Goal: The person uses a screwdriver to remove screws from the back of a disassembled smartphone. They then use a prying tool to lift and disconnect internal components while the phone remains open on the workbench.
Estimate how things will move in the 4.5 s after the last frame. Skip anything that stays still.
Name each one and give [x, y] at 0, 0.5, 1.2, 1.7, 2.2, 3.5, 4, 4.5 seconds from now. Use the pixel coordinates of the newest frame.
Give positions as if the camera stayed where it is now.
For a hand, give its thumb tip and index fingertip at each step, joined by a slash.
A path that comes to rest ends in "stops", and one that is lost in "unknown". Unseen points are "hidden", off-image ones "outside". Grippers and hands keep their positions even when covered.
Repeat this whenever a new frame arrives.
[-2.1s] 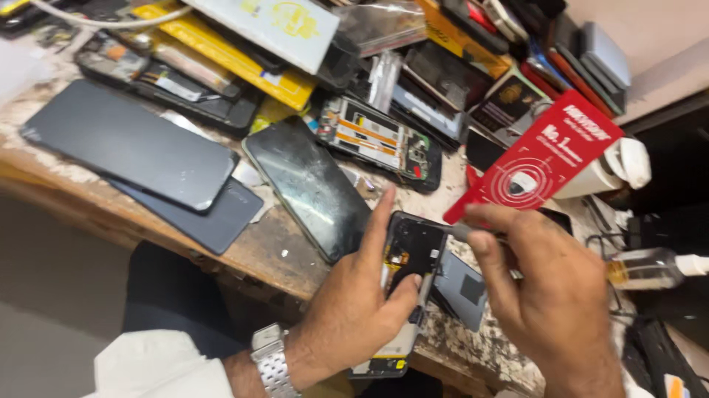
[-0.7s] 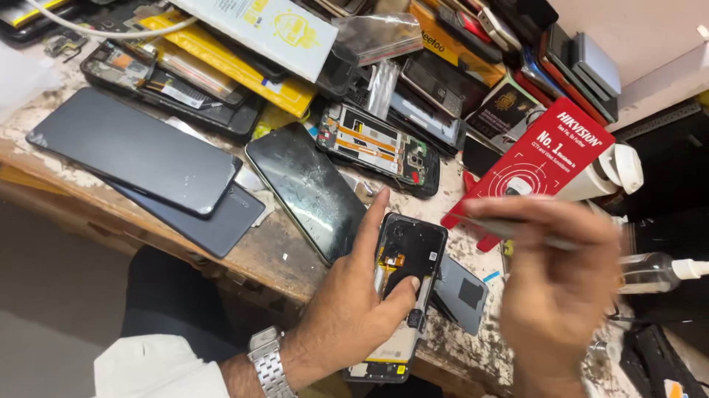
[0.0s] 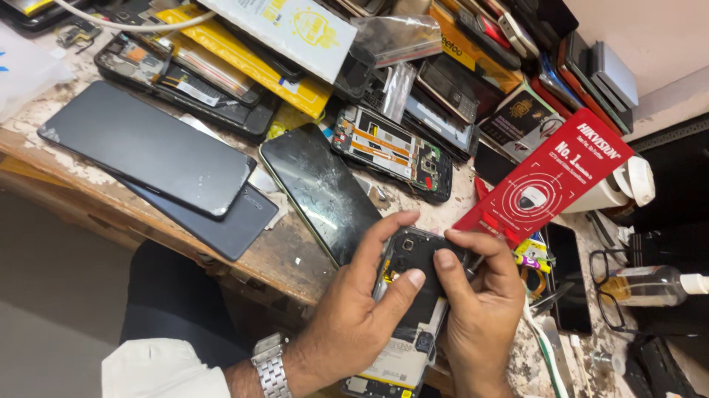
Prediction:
opened smartphone with exposed battery: [403, 315] [403, 317] [409, 318] [401, 316] [369, 309] [357, 306] [356, 302] [370, 301]
silver precision screwdriver: [476, 263] [480, 263] hidden hidden hidden [557, 224] [591, 238] [544, 306]
large smartphone with green line on screen: hidden hidden hidden hidden hidden [557, 177] [578, 177] [578, 177]
left hand: [415, 278]/[410, 213] [409, 265]/[408, 198] [398, 246]/[406, 273] [389, 248]/[406, 265] [351, 242]/[370, 247] [337, 240]/[362, 240] [335, 237]/[360, 240] [372, 280]/[366, 224]
right hand: [441, 256]/[456, 238] [454, 252]/[462, 237] [469, 257]/[481, 237] unknown

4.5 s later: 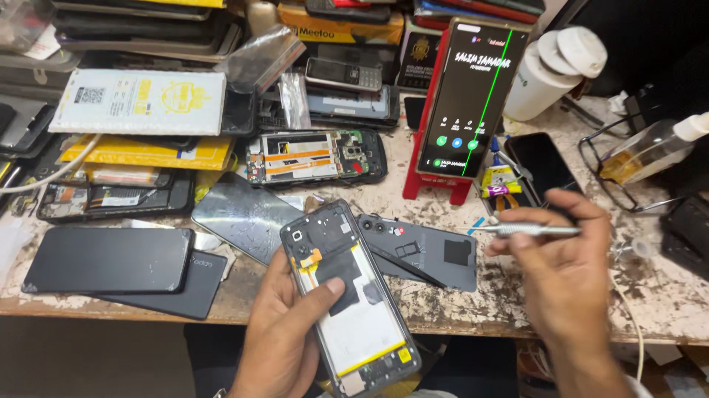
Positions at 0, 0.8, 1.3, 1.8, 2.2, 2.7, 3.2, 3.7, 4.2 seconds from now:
opened smartphone with exposed battery: [349, 300] [369, 325] [377, 317] [400, 312] [398, 313] [398, 313] [410, 306] [413, 306] [409, 298]
silver precision screwdriver: [525, 229] [476, 267] [478, 267] [497, 268] [488, 271] [494, 273] [505, 275] [474, 268] [498, 277]
left hand: [336, 282]/[323, 232] [373, 317]/[335, 232] [390, 306]/[373, 246] [408, 277]/[413, 256] [403, 270]/[411, 268] [404, 271]/[412, 270] [406, 310]/[412, 313] [410, 310]/[414, 311] [405, 281]/[414, 279]
right hand: [528, 226]/[555, 190] [465, 274]/[487, 241] [468, 275]/[490, 243] [485, 271]/[532, 243] [474, 274]/[520, 244] [481, 274]/[529, 250] [493, 276]/[540, 253] [465, 277]/[498, 243] [488, 278]/[531, 248]

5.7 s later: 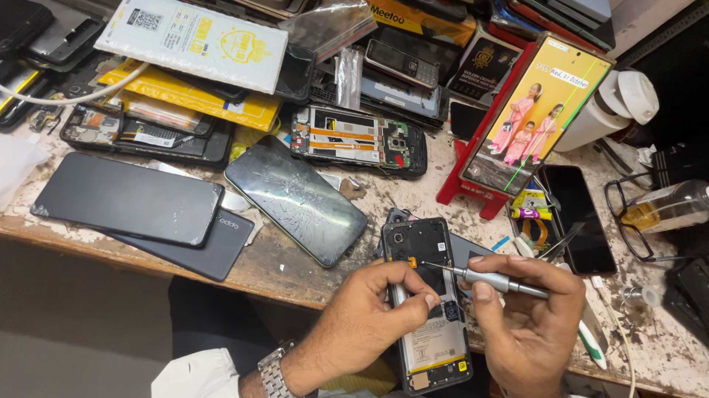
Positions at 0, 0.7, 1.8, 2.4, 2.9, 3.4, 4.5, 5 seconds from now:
opened smartphone with exposed battery: [427, 305] [425, 309] [417, 303] [407, 295] [400, 288] [414, 307] [414, 300] [417, 302]
silver precision screwdriver: [492, 280] [469, 284] [430, 282] hidden hidden [429, 274] [463, 301] [479, 295]
left hand: [433, 304]/[424, 306] [437, 314]/[428, 308] [404, 319]/[402, 312] unknown
right hand: [479, 287]/[519, 263] [467, 300]/[479, 268] [456, 310]/[448, 281] unknown

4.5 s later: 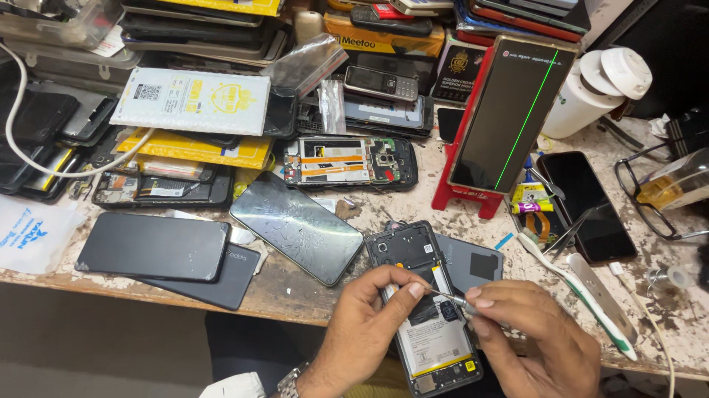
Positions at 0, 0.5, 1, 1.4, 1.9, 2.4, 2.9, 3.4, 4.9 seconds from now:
opened smartphone with exposed battery: [423, 308] [425, 310] [428, 317] [428, 318] [429, 321] [432, 322] [429, 320] [427, 321] [412, 317]
silver precision screwdriver: [468, 305] [481, 297] [490, 265] [477, 264] [475, 266] [485, 261] [475, 265] [486, 256] [498, 310]
left hand: [417, 290]/[423, 291] [421, 291]/[431, 293] [433, 308]/[437, 305] [434, 310]/[439, 307] [435, 313]/[439, 310] [435, 316]/[440, 312] [431, 317]/[437, 314] [431, 317]/[437, 313] [398, 291]/[411, 297]
right hand: [474, 314]/[486, 299] [492, 308]/[507, 290] [494, 281]/[502, 258] [487, 287]/[484, 263] [492, 283]/[482, 249] [493, 286]/[483, 254] [483, 276]/[477, 243] [483, 280]/[482, 248] [494, 315]/[518, 296]

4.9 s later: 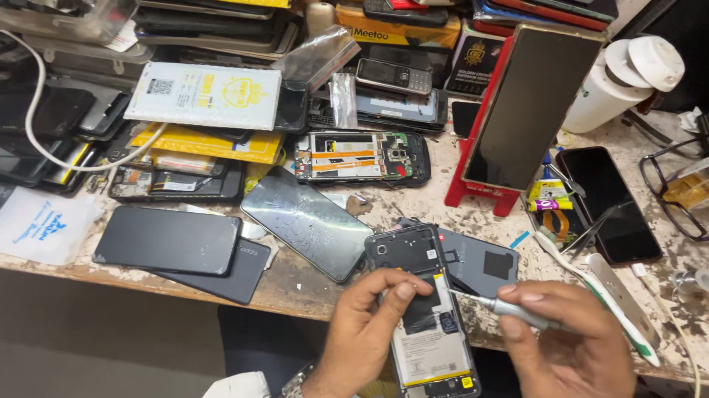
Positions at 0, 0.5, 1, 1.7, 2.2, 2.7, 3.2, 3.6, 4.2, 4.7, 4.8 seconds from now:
silver precision screwdriver: [512, 311] [481, 312] [484, 314] [471, 300] [440, 295] [436, 292] [433, 295] [427, 287] [416, 289] [432, 288] [430, 288]
left hand: [408, 289]/[421, 295] [414, 291]/[425, 298] [414, 291]/[429, 289] [429, 307]/[386, 213] [434, 310]/[391, 213] [434, 312]/[391, 213] [436, 310]/[391, 213] [437, 310]/[392, 215] [435, 312]/[389, 215] stops
right hand: [507, 316]/[533, 297] [476, 317]/[495, 300] [479, 318]/[498, 301] [468, 308]/[485, 285] [455, 314]/[460, 291] [455, 323]/[453, 297] [455, 329]/[454, 295] [449, 328]/[436, 287] [446, 326]/[429, 291] [445, 326]/[427, 286] [437, 322]/[423, 283]

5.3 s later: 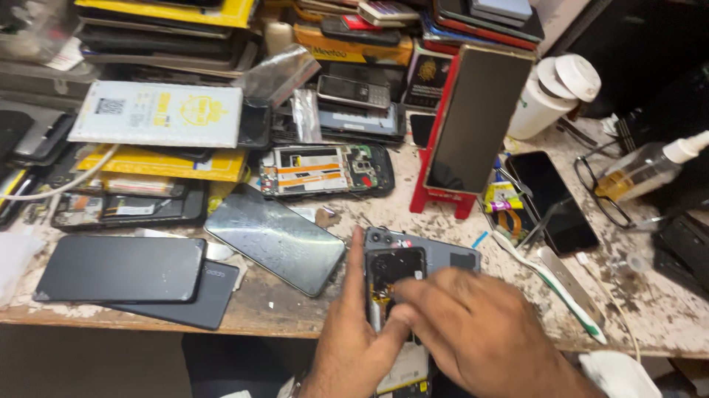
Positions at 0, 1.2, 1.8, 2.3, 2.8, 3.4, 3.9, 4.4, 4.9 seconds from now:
opened smartphone with exposed battery: [399, 326] [383, 286] [377, 268] [341, 269] [348, 272] [365, 269] [371, 265] stops
silver precision screwdriver: [393, 296] [478, 381] [440, 362] [506, 278] [487, 301] [495, 293] [471, 298] [467, 301] [465, 304]
left hand: [405, 313]/[351, 227] [377, 273]/[314, 206] [385, 295]/[352, 230] [354, 301]/[286, 236] [360, 305]/[287, 234] [388, 297]/[387, 274] [394, 291]/[394, 279] stops
right hand: [405, 328]/[399, 303] [477, 351]/[468, 336] [458, 332]/[439, 322] [503, 283]/[534, 256] [483, 302]/[503, 275] [493, 299]/[528, 277] [467, 302]/[504, 284] [462, 305]/[497, 285] [459, 310]/[493, 291]

